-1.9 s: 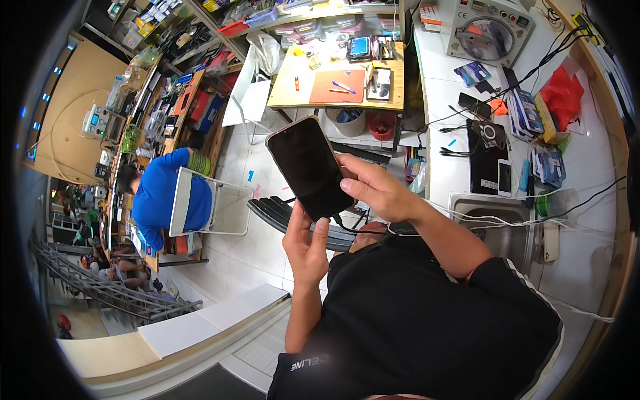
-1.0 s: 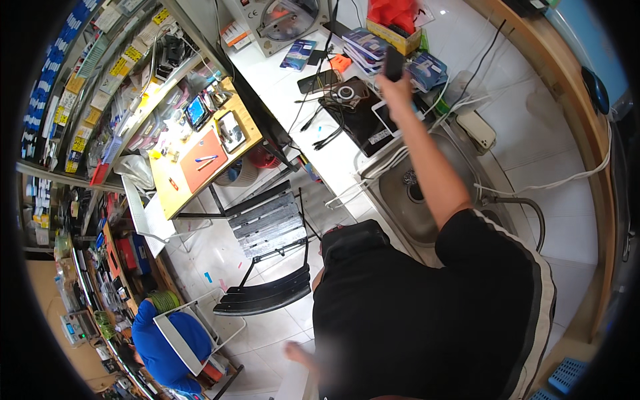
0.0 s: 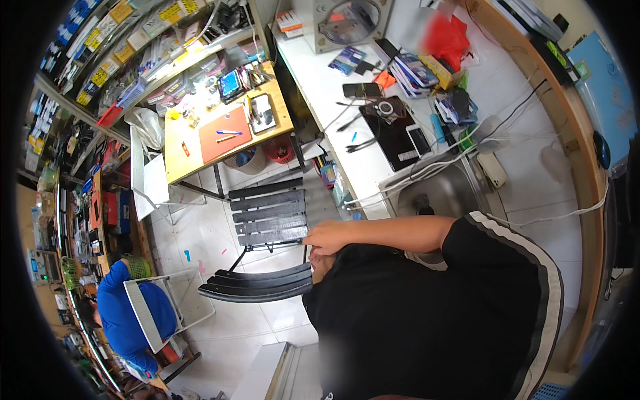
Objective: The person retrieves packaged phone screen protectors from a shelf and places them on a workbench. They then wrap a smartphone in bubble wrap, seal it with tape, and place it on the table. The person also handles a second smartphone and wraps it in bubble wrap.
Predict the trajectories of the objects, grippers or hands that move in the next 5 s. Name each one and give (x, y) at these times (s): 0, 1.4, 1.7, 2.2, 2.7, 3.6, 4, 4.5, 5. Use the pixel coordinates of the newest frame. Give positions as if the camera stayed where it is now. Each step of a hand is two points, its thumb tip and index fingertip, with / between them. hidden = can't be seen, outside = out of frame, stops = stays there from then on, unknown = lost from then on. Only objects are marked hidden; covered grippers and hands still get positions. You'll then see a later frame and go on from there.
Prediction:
black slatted folding chair: (268, 230) (249, 242) (252, 249) (237, 236) (207, 210) (152, 103) stops
small red-handled cutters: (185, 149) (185, 149) (185, 149) (185, 149) (185, 149) (206, 156) (194, 140) (223, 120) (223, 120)
mint green plastic basket of screen protectors: hidden hidden hidden hidden hidden hidden outside outside (151, 47)
left hand: (306, 293)/(310, 294) (224, 335)/(225, 336) (181, 312)/(182, 313) (187, 316)/(192, 318) (180, 246)/(188, 247) (198, 211)/(201, 209) (169, 205)/(172, 208) (170, 182)/(175, 182) (144, 128)/(152, 126)
right hand: (317, 252)/(310, 245) (270, 295)/(262, 280) (315, 293)/(306, 275) (315, 301)/(307, 285) (265, 280)/(277, 267) (208, 161)/(211, 155) (182, 143)/(191, 140) outside (132, 69)/(149, 57)

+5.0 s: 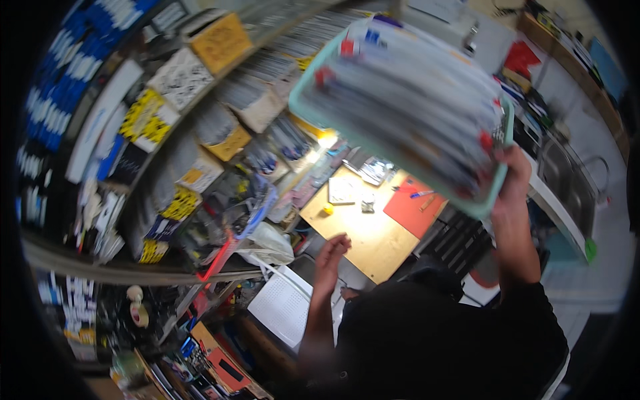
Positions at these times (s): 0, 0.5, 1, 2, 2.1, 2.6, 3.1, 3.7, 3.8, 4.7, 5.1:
mint green plastic basket of screen protectors: (402, 115) (405, 251) (395, 225) (421, 192) stops
left hand: (340, 245)/(343, 236) (359, 258)/(370, 255) (351, 249)/(354, 246) (383, 258)/(377, 241) (383, 258)/(377, 242) (362, 249)/(364, 231) (375, 258)/(368, 237) (383, 261)/(371, 245) (384, 258)/(372, 243) (380, 263)/(367, 248) (384, 258)/(370, 243)
right hand: (503, 154)/(476, 132) (437, 250)/(429, 246) (418, 212)/(414, 202) (385, 225)/(379, 218) (383, 224)/(377, 217) (382, 227)/(375, 216) (394, 210)/(394, 210) (398, 220)/(391, 219) (396, 222)/(389, 221) (419, 203)/(404, 206) (405, 221)/(392, 211)

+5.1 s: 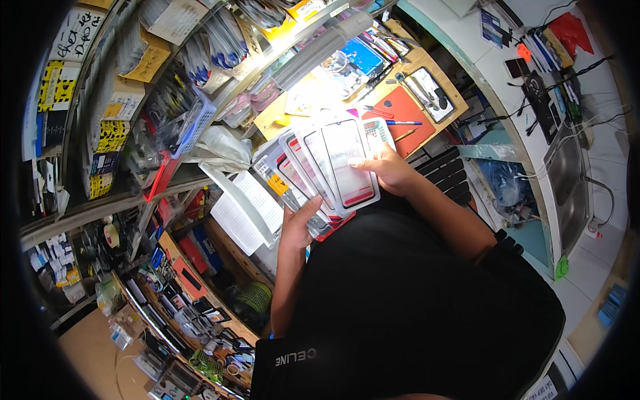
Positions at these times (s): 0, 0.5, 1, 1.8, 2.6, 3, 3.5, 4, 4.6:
left hand: (318, 200)/(310, 176) (306, 197)/(303, 179) (306, 200)/(301, 180) (307, 200)/(302, 181) (311, 192)/(303, 176) (310, 194)/(302, 176) (300, 193)/(299, 178) (298, 193)/(298, 178) (306, 188)/(298, 174)
right hand: (357, 160)/(347, 141) (351, 163)/(339, 151) (367, 153)/(352, 137) (363, 157)/(351, 140) (354, 162)/(342, 146) (351, 165)/(338, 151) (356, 164)/(340, 147) stops

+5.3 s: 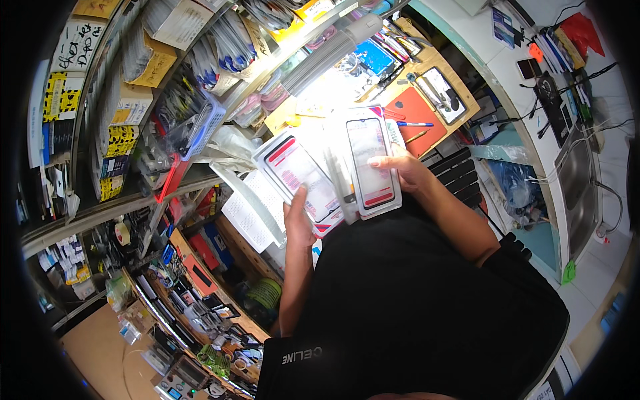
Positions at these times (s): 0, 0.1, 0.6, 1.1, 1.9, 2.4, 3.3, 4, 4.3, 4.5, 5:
stack of screen protectors with red-trimmed clear top pack: (332, 170) (334, 169) (329, 169) (329, 168) (333, 166) (335, 166) (355, 169) (403, 130) (366, 119) (353, 148) (345, 146)
stack of screen protectors with white top pack: hidden hidden hidden hidden hidden hidden hidden hidden (340, 165) (320, 186) (284, 181)
left hand: (303, 187)/(302, 173) (306, 187)/(300, 173) (304, 186)/(300, 173) (303, 185)/(298, 173) (289, 182)/(301, 169) (312, 181)/(306, 169) (305, 173)/(320, 159) (346, 155)/(347, 146) (339, 167)/(341, 158) (322, 204)/(322, 194) (302, 195)/(296, 184)
right hand: (373, 163)/(356, 147) (375, 161)/(359, 145) (372, 164)/(354, 148) (371, 166)/(354, 151) (367, 167)/(353, 156) (368, 169)/(351, 155) (368, 170)/(357, 152) (417, 143)/(417, 120) (385, 129)/(377, 111) (344, 129)/(338, 115) (322, 192)/(320, 181)

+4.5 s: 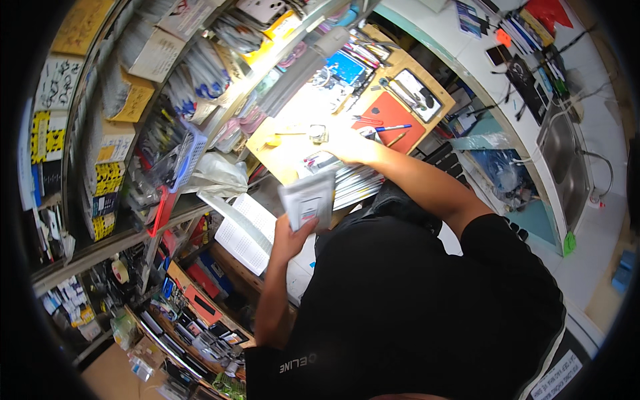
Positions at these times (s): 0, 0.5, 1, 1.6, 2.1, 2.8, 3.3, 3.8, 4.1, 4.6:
stack of screen protectors with white top pack: (308, 202) (272, 201) (309, 200) (297, 214) (295, 203) (295, 201) (296, 202) (295, 204) (298, 199) (299, 198)
left hand: (313, 219)/(311, 209) (292, 212)/(285, 203) (320, 222)/(312, 194) (314, 242)/(304, 214) (299, 234)/(296, 208) (314, 228)/(297, 207) (310, 231)/(293, 210) (305, 228)/(291, 207) (311, 223)/(296, 205) (304, 226)/(289, 206)
right hand: (325, 142)/(316, 129) (311, 207)/(307, 197) (335, 203)/(346, 182) (326, 194)/(327, 189) (336, 180)/(324, 169) (341, 186)/(324, 175) (339, 182)/(326, 170) (358, 163)/(343, 146) (339, 185)/(327, 167) (371, 155)/(354, 136)

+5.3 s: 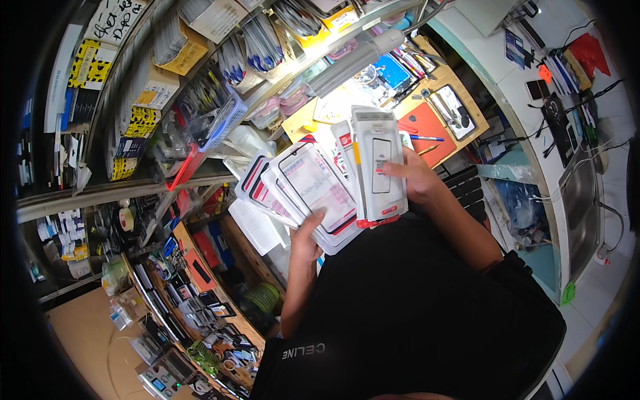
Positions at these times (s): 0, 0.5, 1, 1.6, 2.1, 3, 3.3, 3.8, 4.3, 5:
mint green plastic basket of screen protectors: (391, 154) (391, 154) (391, 154) (391, 154) (391, 154) (391, 154) (391, 154) (374, 167) (412, 171) (446, 158)
stack of screen protectors with white top pack: (326, 184) (326, 183) (325, 180) (326, 175) (313, 191) (404, 106) (364, 138) hidden hidden hidden
left hand: (322, 214)/(317, 192) (324, 209)/(315, 189) (317, 206)/(310, 185) (325, 200)/(315, 183) (319, 197)/(321, 190) (356, 155)/(342, 136) (363, 183)/(354, 165) (329, 185)/(327, 178) (361, 184)/(357, 179) (359, 112)/(362, 97)
right hand: (380, 169)/(370, 153) (382, 165)/(369, 152) (385, 159)/(374, 147) (376, 164)/(367, 154) (435, 119)/(435, 113) (413, 115)/(420, 99) (377, 143)/(366, 129) (406, 152)/(405, 145) (446, 173)/(442, 170) (479, 216)/(469, 185)

